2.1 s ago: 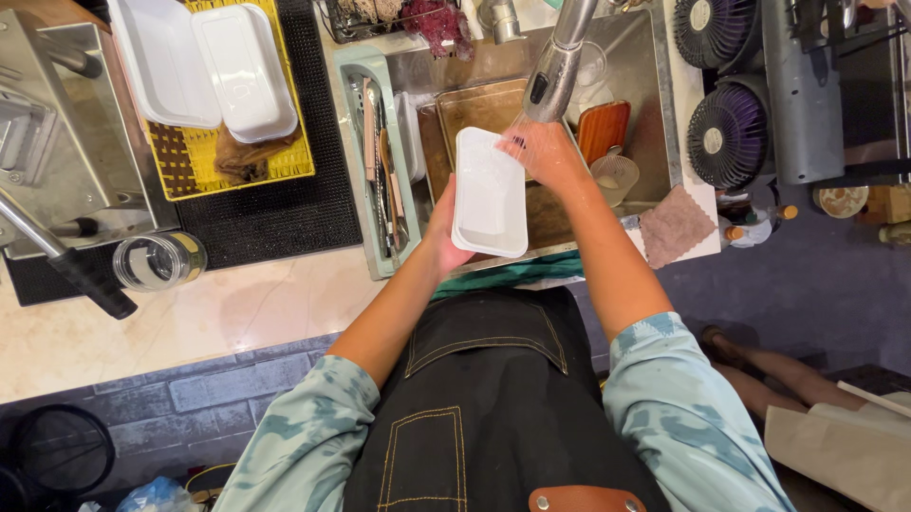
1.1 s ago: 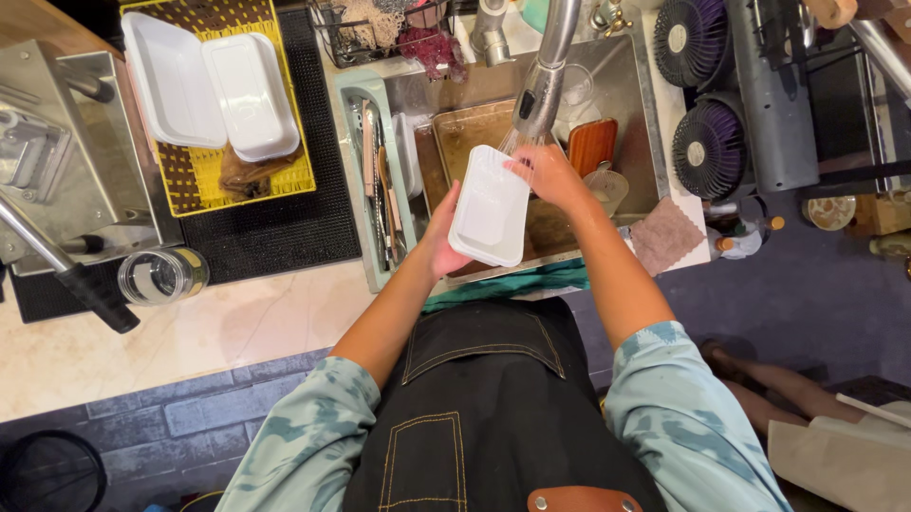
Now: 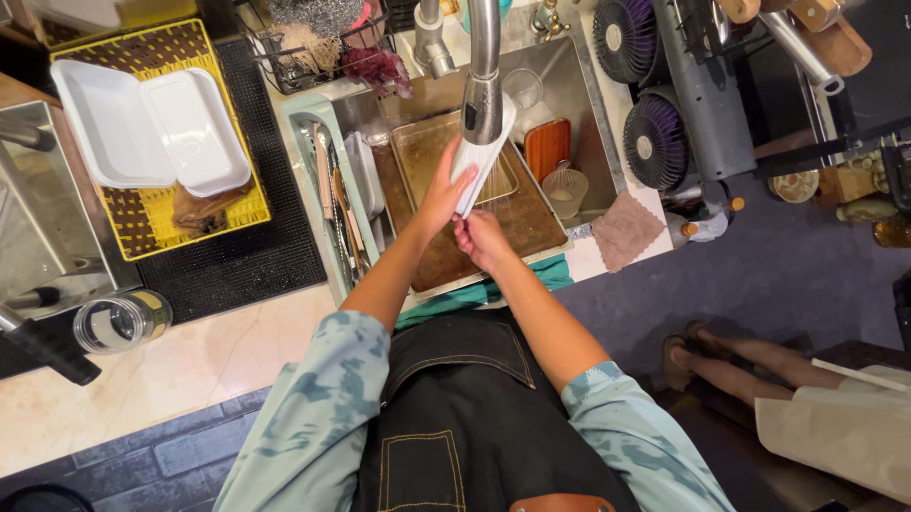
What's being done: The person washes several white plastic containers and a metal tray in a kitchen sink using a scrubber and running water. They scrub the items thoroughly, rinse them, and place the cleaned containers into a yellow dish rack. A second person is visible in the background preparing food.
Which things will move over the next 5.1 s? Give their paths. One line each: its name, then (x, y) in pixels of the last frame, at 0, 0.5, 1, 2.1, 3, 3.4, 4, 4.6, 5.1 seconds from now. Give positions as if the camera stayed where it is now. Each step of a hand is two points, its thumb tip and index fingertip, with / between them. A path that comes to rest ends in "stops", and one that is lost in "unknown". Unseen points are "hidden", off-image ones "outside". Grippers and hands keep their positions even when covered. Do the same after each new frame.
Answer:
white rectangular plastic container: (481, 154) (439, 168) (445, 175) (451, 189) (451, 188) (448, 189) (442, 185) (444, 180) (440, 175)
left hand: (471, 165)/(456, 137) (422, 180)/(453, 184) (418, 185)/(447, 185) (431, 204)/(455, 203) (435, 204)/(453, 197) (430, 204)/(451, 200) (419, 199)/(449, 194) (424, 192)/(452, 192) (415, 191)/(447, 186)
right hand: (461, 210)/(459, 219) (461, 185)/(467, 197) (461, 188)/(456, 201) (471, 179)/(466, 180) (462, 186)/(463, 183) (466, 182)/(460, 187) (464, 189)/(459, 187) (457, 191)/(453, 184) (446, 188)/(452, 171)

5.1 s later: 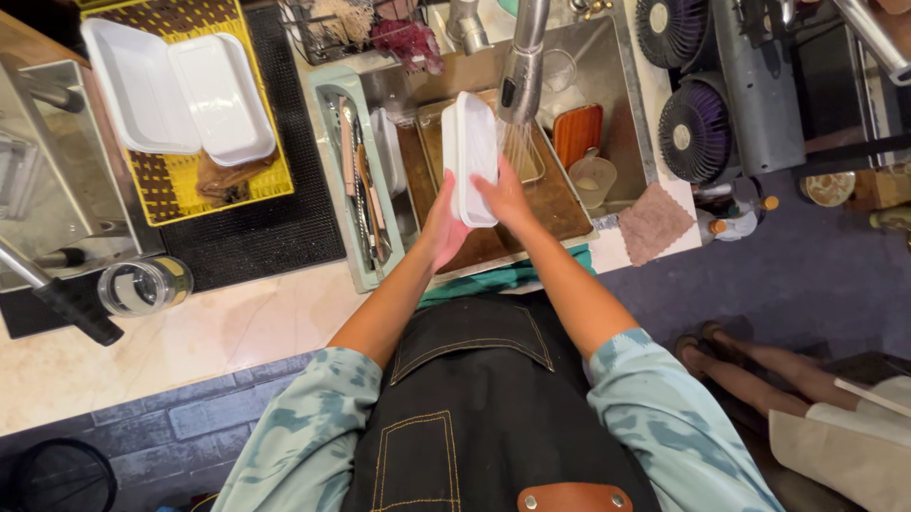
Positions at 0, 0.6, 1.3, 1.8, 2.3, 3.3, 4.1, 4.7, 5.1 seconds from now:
white rectangular plastic container: (471, 159) (472, 168) (458, 133) (463, 146) (487, 169) (468, 156) (479, 160) (487, 170) (495, 173)
left hand: (446, 174)/(478, 171) (448, 175)/(484, 175) (440, 146)/(472, 153) (447, 157)/(477, 163) (466, 177)/(501, 184) (458, 170)/(475, 171) (470, 175)/(480, 169) (486, 188)/(467, 160) (493, 190)/(473, 163)
right hand: (476, 173)/(482, 156) (488, 173)/(496, 141) (476, 192)/(468, 168) (482, 183)/(471, 170) (481, 177)/(477, 148) (476, 194)/(464, 190) (502, 153)/(489, 156) (504, 154)/(498, 138) (512, 152)/(510, 131)

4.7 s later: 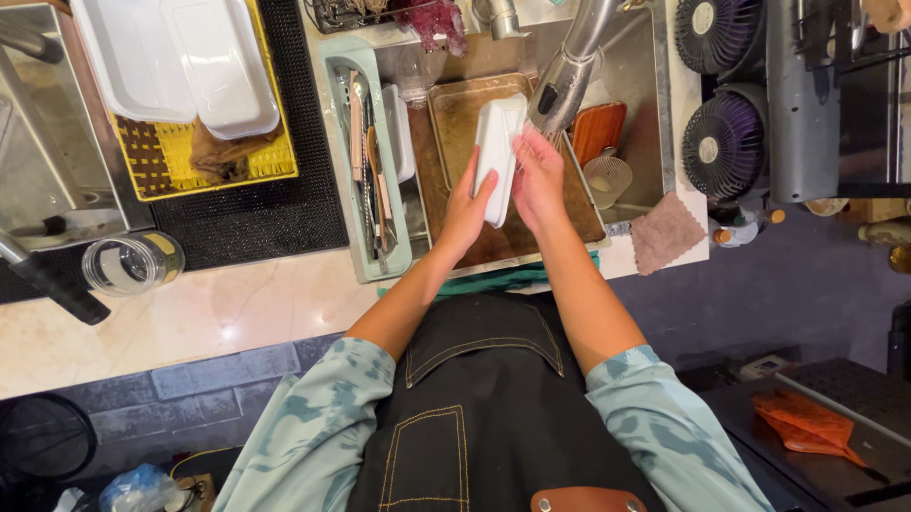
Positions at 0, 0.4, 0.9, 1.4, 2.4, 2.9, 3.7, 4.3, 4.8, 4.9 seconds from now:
white rectangular plastic container: (497, 156) (505, 160) (508, 161) (504, 162) (493, 164) (492, 165) (508, 196) (489, 210) (465, 212) (458, 216)
left hand: (495, 175)/(477, 146) (501, 178)/(482, 149) (503, 177)/(488, 151) (500, 175)/(487, 153) (466, 176)/(506, 177) (489, 171)/(497, 160) (508, 213)/(477, 188) (486, 199)/(450, 190) (480, 222)/(447, 210) (474, 226)/(436, 214)
right hand: (516, 141)/(510, 124) (524, 139)/(524, 117) (524, 140)/(524, 114) (516, 137)/(521, 113) (557, 100)/(550, 97) (492, 121)/(481, 121) (528, 175)/(509, 173) (469, 149)/(464, 163) (469, 205)/(451, 199) (463, 205)/(440, 201)

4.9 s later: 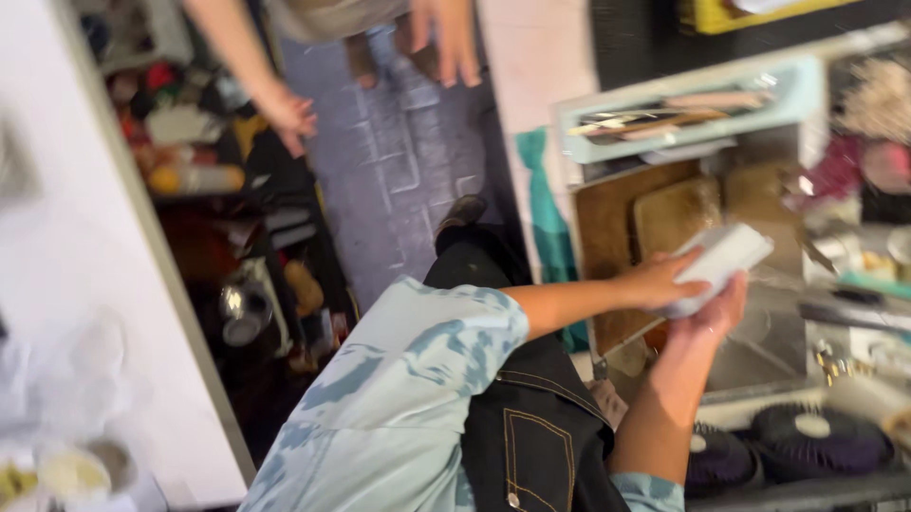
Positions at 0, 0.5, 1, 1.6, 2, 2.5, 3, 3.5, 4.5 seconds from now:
white rectangular plastic container: (716, 267) (677, 211) (686, 183) (751, 284) (705, 277) (717, 256) (710, 254) (735, 230) (727, 239)
left hand: (714, 287)/(704, 240) (681, 236)/(671, 191) (678, 227)/(675, 182) (742, 306)/(733, 252) (716, 278)/(730, 239) (729, 256)/(743, 231) (727, 253)/(745, 229) (742, 220)/(751, 214) (741, 215)/(735, 241)
right hand: (742, 276)/(727, 246) (718, 200)/(696, 175) (726, 185)/(702, 154) (777, 308)/(757, 273) (776, 275)/(773, 267) (780, 272)/(773, 256) (726, 274)/(705, 263) (680, 256)/(689, 246) (669, 286)/(706, 252)

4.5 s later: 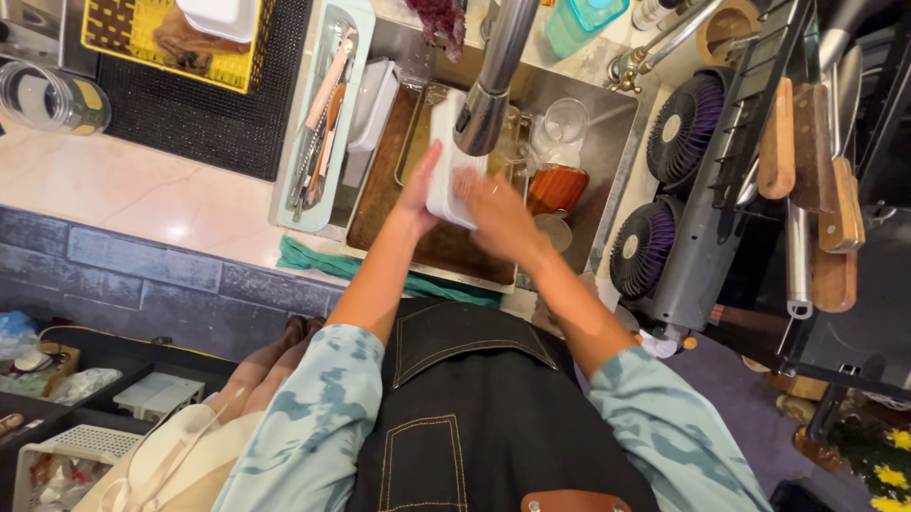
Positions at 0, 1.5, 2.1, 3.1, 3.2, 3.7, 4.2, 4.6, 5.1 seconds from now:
white rectangular plastic container: (455, 159) (471, 151) (459, 153) (471, 151) (472, 150) (440, 132) (454, 152) (461, 151) (452, 152)
left hand: (437, 141)/(466, 146) (438, 146)/(468, 146) (431, 143)/(460, 145) (440, 141)/(469, 143) (441, 142)/(470, 141) (405, 127)/(438, 123) (427, 141)/(461, 135) (442, 145)/(461, 136) (424, 144)/(457, 143)
right hand: (481, 225)/(458, 184) (436, 168)/(446, 128) (432, 184)/(438, 143) (437, 182)/(442, 144) (444, 162)/(445, 123) (463, 226)/(443, 197) (431, 168)/(436, 117) (439, 170)/(448, 128) (426, 166)/(431, 118)

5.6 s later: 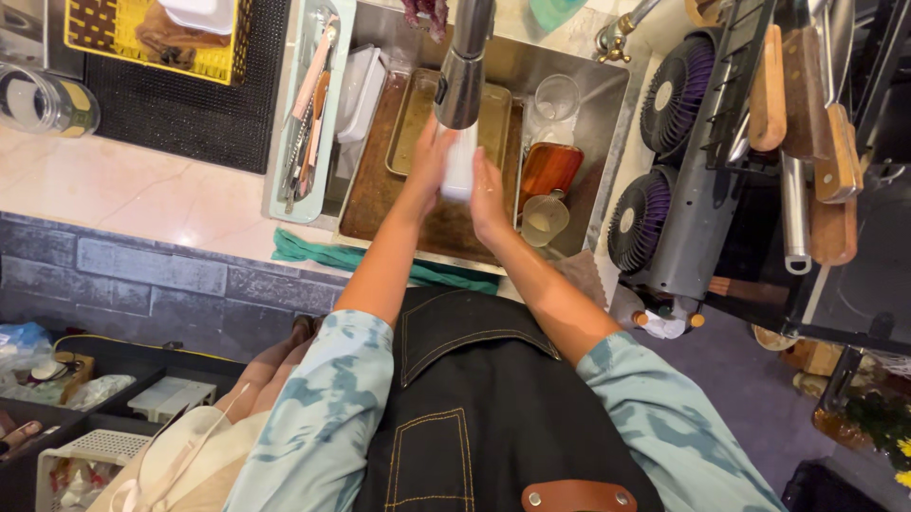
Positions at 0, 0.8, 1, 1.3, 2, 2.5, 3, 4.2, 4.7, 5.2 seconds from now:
white rectangular plastic container: (458, 149) (457, 177) (464, 171) (473, 140) (464, 106) outside outside stops
white rectangular plastic container: (362, 94) (362, 94) (362, 94) (362, 94) (362, 94) (362, 94) (362, 94) (452, 78) (428, 86) (390, 92)
left hand: (452, 130)/(449, 107) (517, 134)/(507, 129) (475, 108)/(462, 110) (445, 129)/(429, 106) (428, 133)/(435, 86) outside (251, 112)/(231, 76) (443, 106)/(445, 99) (432, 124)/(442, 91) (385, 140)/(387, 95)
right hand: (481, 149)/(457, 155) (502, 142)/(477, 132) (499, 139)/(474, 135) (520, 124)/(491, 116) (494, 146)/(477, 140) (467, 159)/(463, 156) (386, 132)/(391, 136) (518, 168)/(506, 163) (510, 179)/(501, 174) (469, 169)/(460, 167)

